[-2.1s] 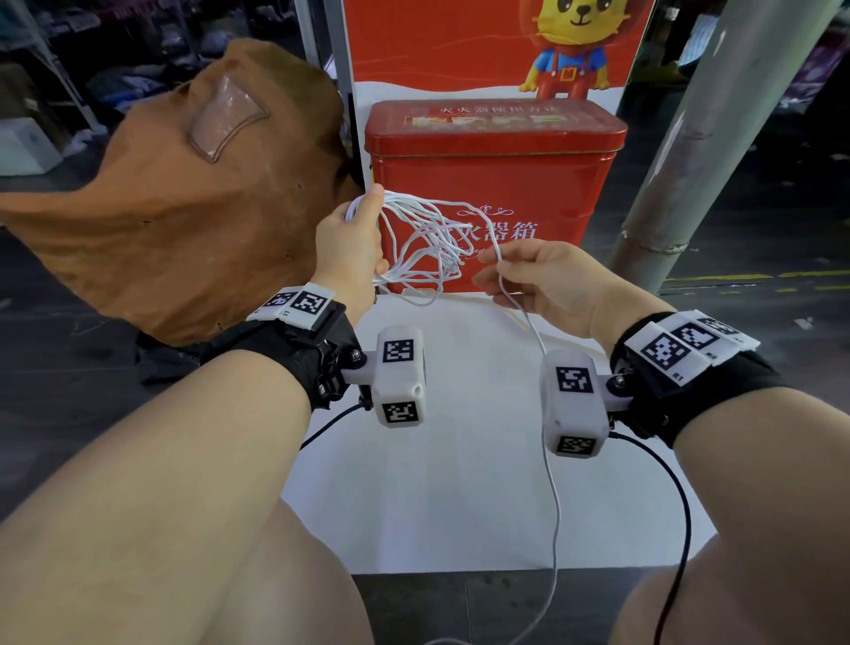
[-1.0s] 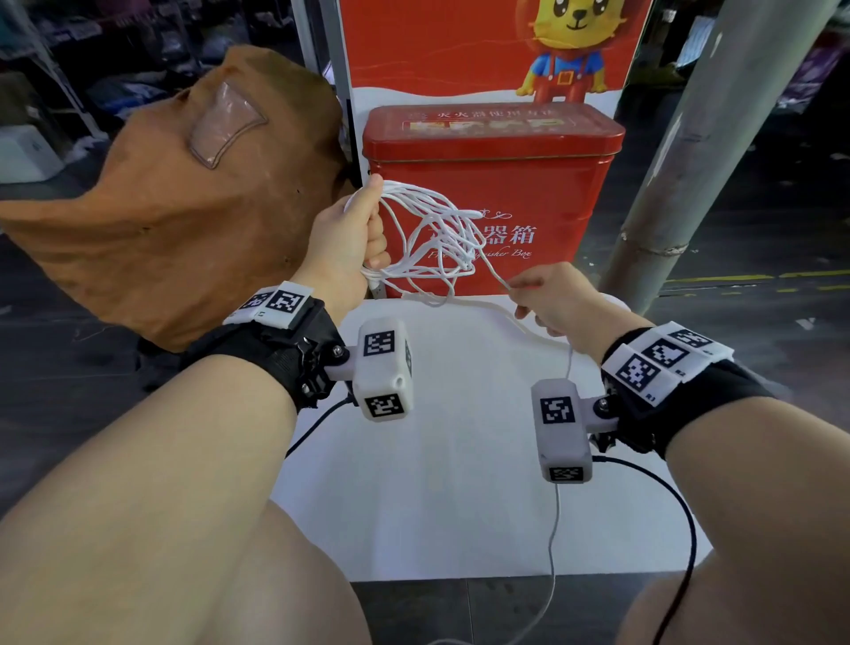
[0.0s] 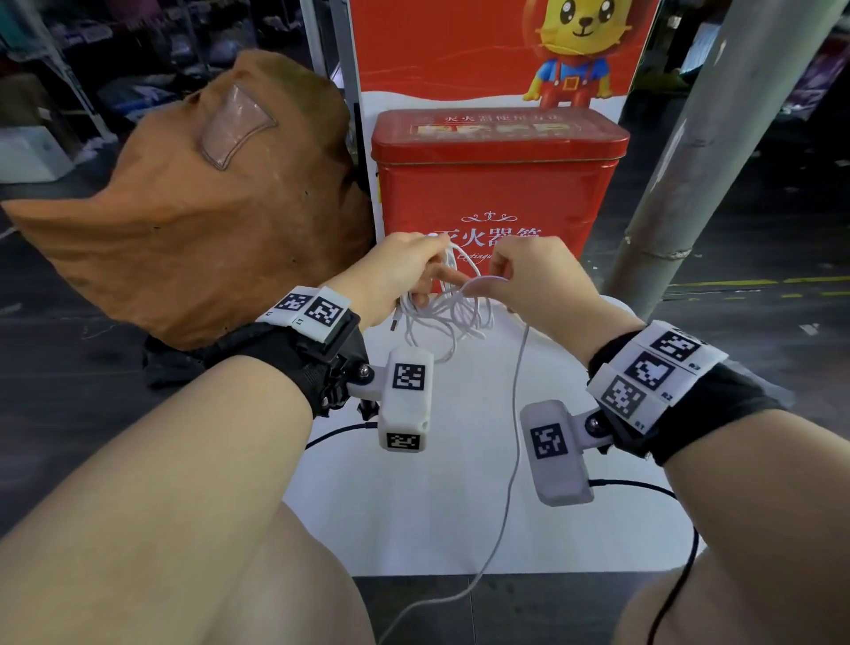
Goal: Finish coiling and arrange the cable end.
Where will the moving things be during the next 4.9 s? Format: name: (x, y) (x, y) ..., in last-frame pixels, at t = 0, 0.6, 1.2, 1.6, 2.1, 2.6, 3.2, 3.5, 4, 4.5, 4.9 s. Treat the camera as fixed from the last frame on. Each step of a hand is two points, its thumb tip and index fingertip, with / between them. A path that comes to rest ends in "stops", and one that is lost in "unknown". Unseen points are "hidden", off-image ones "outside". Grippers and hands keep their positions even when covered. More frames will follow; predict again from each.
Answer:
white data cable: (448, 299) (465, 322) (428, 291) (458, 300) (497, 299) (477, 255) (485, 266) (486, 265) (474, 219) (515, 226) (468, 225)
left hand: (446, 240)/(437, 260) (450, 268)/(465, 281) (420, 229)/(413, 254) (452, 239)/(452, 270) (497, 224)/(462, 249) (436, 243)/(428, 250) (454, 240)/(461, 265) (467, 208)/(434, 253) (428, 169)/(415, 220) (475, 183)/(446, 236) (429, 171)/(393, 219)
right hand: (459, 286)/(496, 283) (438, 298)/(462, 275) (497, 248)/(487, 245) (494, 229)/(487, 241) (488, 289)/(493, 297) (512, 237)/(508, 240) (548, 211)/(552, 243) (547, 215)/(552, 230) (487, 200)/(477, 233) (555, 186)/(536, 221) (504, 203)/(496, 245)

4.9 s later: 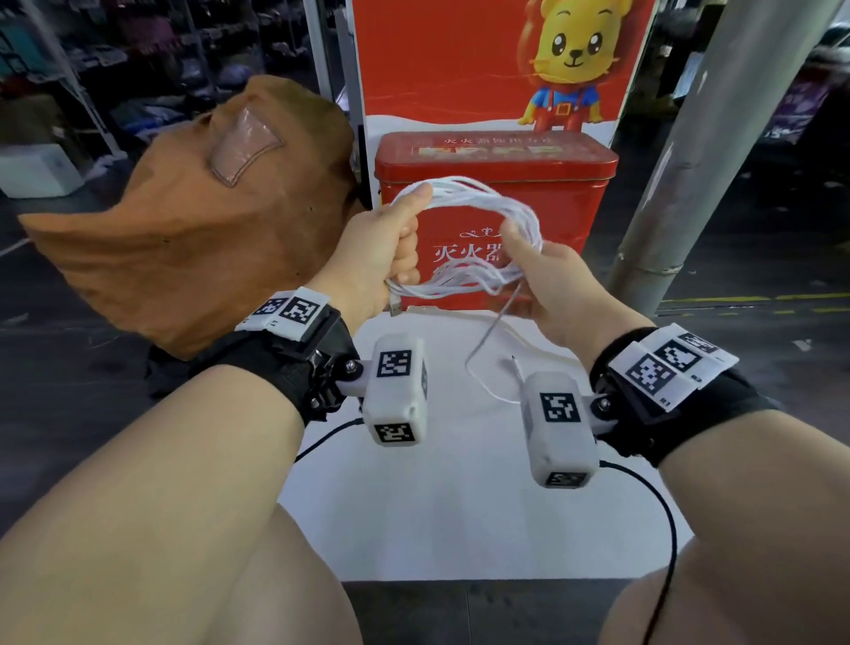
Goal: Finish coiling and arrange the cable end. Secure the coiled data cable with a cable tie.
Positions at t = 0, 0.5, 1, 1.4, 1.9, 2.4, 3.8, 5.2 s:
white data cable: (465, 239) (420, 254) (423, 270) (385, 295) (446, 329) (479, 332) (459, 268) (479, 333)
left hand: (429, 189)/(395, 233) (390, 215)/(377, 242) (388, 218)/(393, 240) (354, 251)/(358, 262) (446, 281)/(461, 301) (483, 243)/(447, 287) (433, 223)/(422, 266) (476, 267)/(474, 306)
right hand: (498, 220)/(492, 259) (516, 298)/(502, 286) (461, 316)/(440, 306) (470, 307)/(461, 310) (431, 287)/(452, 284) (481, 239)/(504, 262) (514, 198)/(514, 244) (477, 288)/(503, 318)

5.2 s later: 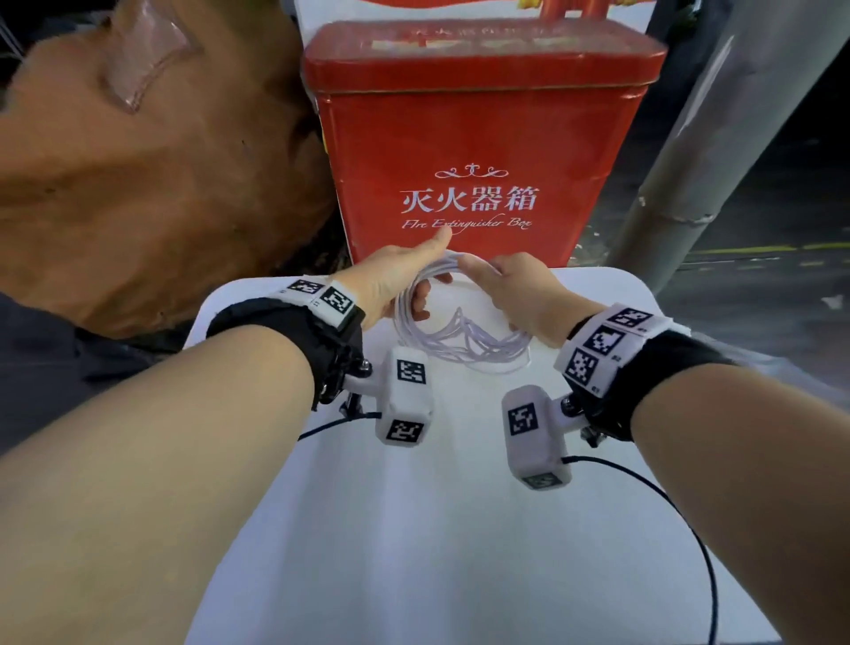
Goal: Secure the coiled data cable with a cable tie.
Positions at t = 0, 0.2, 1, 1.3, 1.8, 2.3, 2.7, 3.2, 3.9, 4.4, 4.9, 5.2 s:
white data cable: (461, 313) (449, 297) (398, 352) (382, 336) (417, 334) (410, 305) (420, 314) (442, 315) (427, 308) (438, 298) (411, 280) (399, 291)
white cable tie strip: hidden hidden (422, 294) (430, 274) (426, 267) (403, 267) (417, 257) (443, 248) (415, 244) (438, 237) (425, 246) (405, 232)
left hand: (456, 221)/(454, 276) (442, 205)/(435, 241) (400, 281)/(399, 247) (372, 268)/(371, 277) (417, 255)/(417, 268) (379, 227)/(370, 249) (406, 241)/(409, 253) (437, 235)/(433, 256) (407, 228)/(407, 246) (429, 222)/(422, 240) (386, 220)/(384, 230) (377, 235)/(377, 243)
right hand: (458, 251)/(493, 291) (459, 226)/(467, 275) (457, 283)/(445, 290) (501, 262)/(487, 270) (426, 264)/(435, 283) (405, 258)/(413, 267) (414, 264)/(429, 241) (448, 254)/(452, 214) (413, 264)/(411, 238) (427, 239)/(427, 240) (451, 235)/(471, 241) (430, 208)/(427, 218)

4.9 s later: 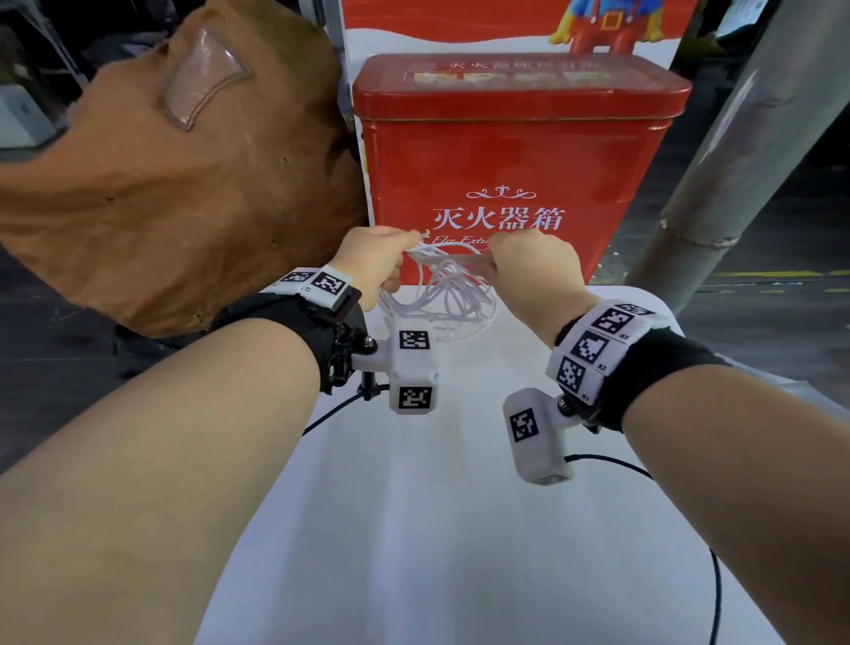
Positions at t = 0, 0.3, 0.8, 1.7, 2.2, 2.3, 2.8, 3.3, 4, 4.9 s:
white data cable: (441, 293) (429, 303) (477, 306) (471, 305) (466, 315) (463, 313) (449, 316) (444, 309) (452, 308) (445, 294)
white cable tie strip: (454, 261) (437, 247) (516, 223) (466, 253) (455, 289) (455, 289) (441, 290) (428, 283) (432, 275) (444, 264)
left hand: (419, 235)/(418, 244) (410, 249)/(411, 257) (493, 244)/(488, 251) (474, 238)/(459, 246) (485, 245)/(462, 252) (479, 240)/(452, 248) (451, 235)/(434, 257) (434, 239)/(414, 254) (453, 232)/(440, 251) (428, 218)/(414, 237)
right hand: (480, 252)/(499, 258) (464, 226)/(460, 235) (516, 211)/(511, 219) (451, 262)/(456, 261) (472, 286)/(458, 279) (469, 286)/(459, 260) (453, 297)/(442, 225) (435, 249)/(444, 247) (437, 265)/(441, 263) (443, 236)/(458, 235)

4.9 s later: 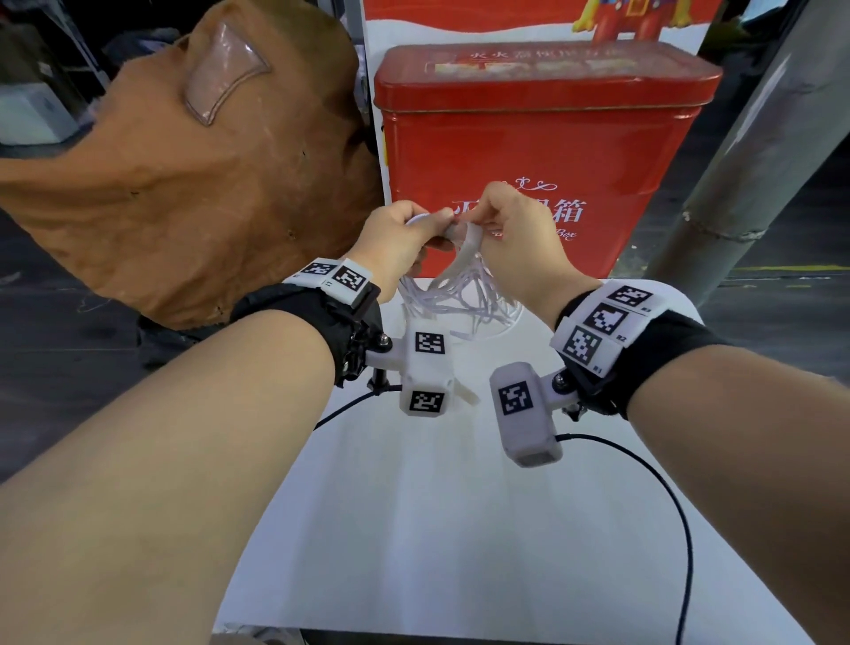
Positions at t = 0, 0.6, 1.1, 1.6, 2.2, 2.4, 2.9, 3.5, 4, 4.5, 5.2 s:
white data cable: (465, 286) (463, 306) (462, 306) (450, 330) (458, 305) (457, 304) (466, 310) (475, 308) (463, 303) (464, 325) (446, 302)
white cable tie strip: (464, 257) (493, 258) (450, 255) (518, 243) (452, 250) (452, 251) (444, 280) (448, 272) (450, 260) (484, 258) (454, 252)
left hand: (448, 210)/(433, 230) (486, 255)/(491, 244) (470, 234)/(467, 243) (461, 269)/(459, 267) (447, 245)/(450, 242) (453, 240)/(448, 241) (476, 234)/(464, 248) (476, 229)/(453, 241) (453, 241)/(444, 244) (470, 266)/(470, 259) (441, 227)/(428, 238)
right hand: (463, 228)/(479, 227) (510, 230)/(536, 230) (481, 239)/(474, 234) (547, 233)/(543, 222) (451, 256)/(439, 245) (454, 253)/(436, 248) (465, 282)/(455, 233) (442, 266)/(457, 220) (467, 234)/(460, 236) (501, 227)/(495, 246) (433, 255)/(433, 257)

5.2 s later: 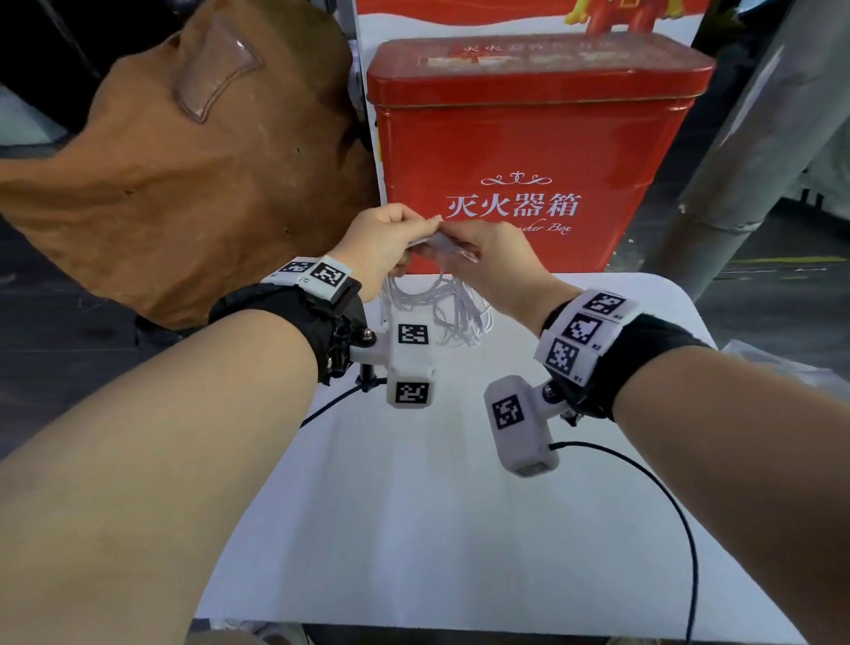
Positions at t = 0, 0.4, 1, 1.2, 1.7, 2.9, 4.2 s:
white data cable: (442, 298) (457, 306) (476, 304) (469, 295) (460, 281) (436, 311) (476, 268)
white cable tie strip: (449, 247) (434, 265) (463, 283) (460, 275) (448, 252) (501, 213) (466, 242)
left hand: (436, 223)/(423, 234) (457, 227)/(445, 236) (463, 237)/(462, 254) (454, 228)/(455, 241) (444, 218)/(444, 229) (447, 254)/(441, 250) (462, 212)/(448, 205)
right hand: (428, 251)/(428, 253) (456, 238)/(454, 258) (461, 241)/(467, 257) (453, 233)/(469, 225) (464, 236)/(456, 228) (492, 223)/(494, 246) (481, 208)/(501, 201)

